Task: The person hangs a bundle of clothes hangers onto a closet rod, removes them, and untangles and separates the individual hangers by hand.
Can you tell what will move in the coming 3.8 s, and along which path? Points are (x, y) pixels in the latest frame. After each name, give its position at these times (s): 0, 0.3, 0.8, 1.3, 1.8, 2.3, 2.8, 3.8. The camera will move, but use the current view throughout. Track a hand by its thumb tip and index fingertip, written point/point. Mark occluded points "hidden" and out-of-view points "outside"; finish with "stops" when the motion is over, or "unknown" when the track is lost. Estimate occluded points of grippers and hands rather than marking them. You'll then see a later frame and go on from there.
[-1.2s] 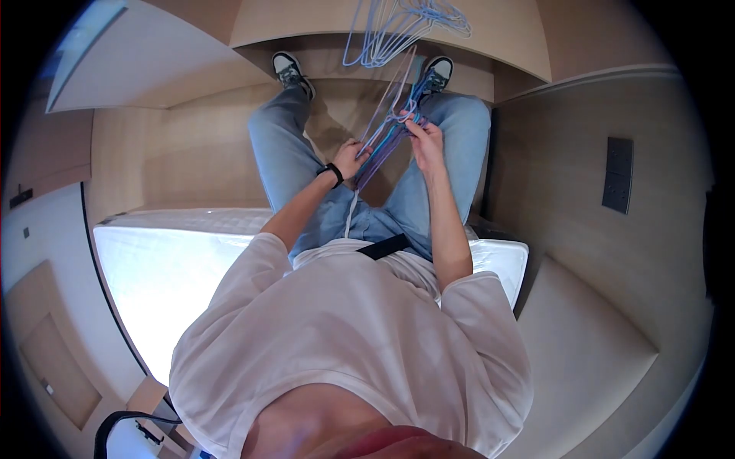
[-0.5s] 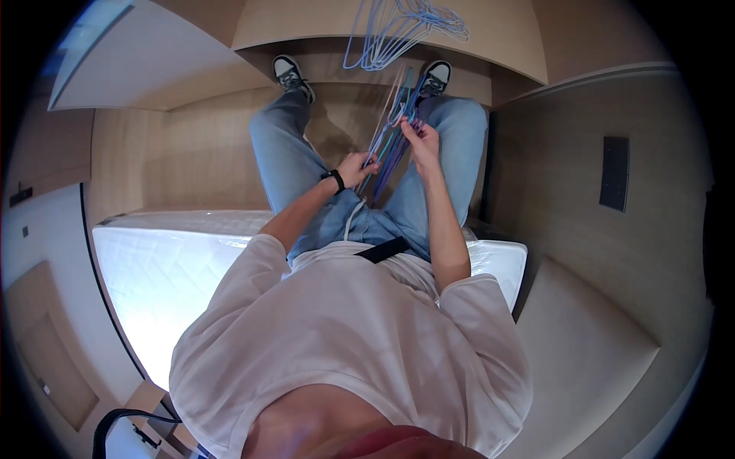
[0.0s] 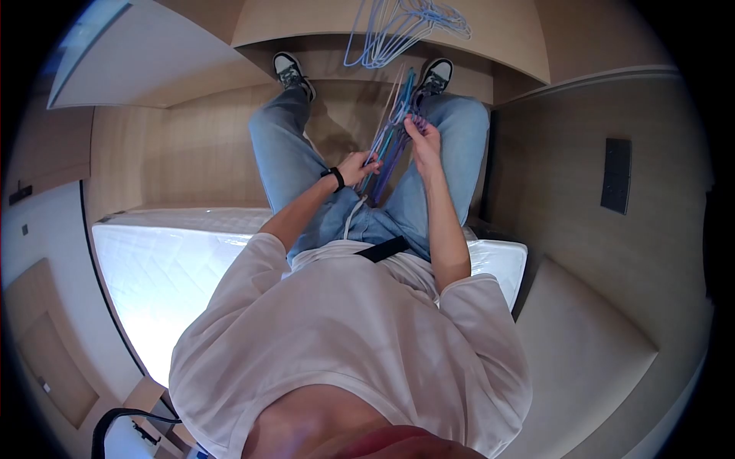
left hand: (376, 165)/(376, 164) (376, 164)/(374, 164) (378, 169)/(374, 169) (380, 176)/(376, 181) (379, 170)/(375, 164) (381, 168)/(378, 173) (385, 172)/(379, 172) (415, 221)/(417, 216)

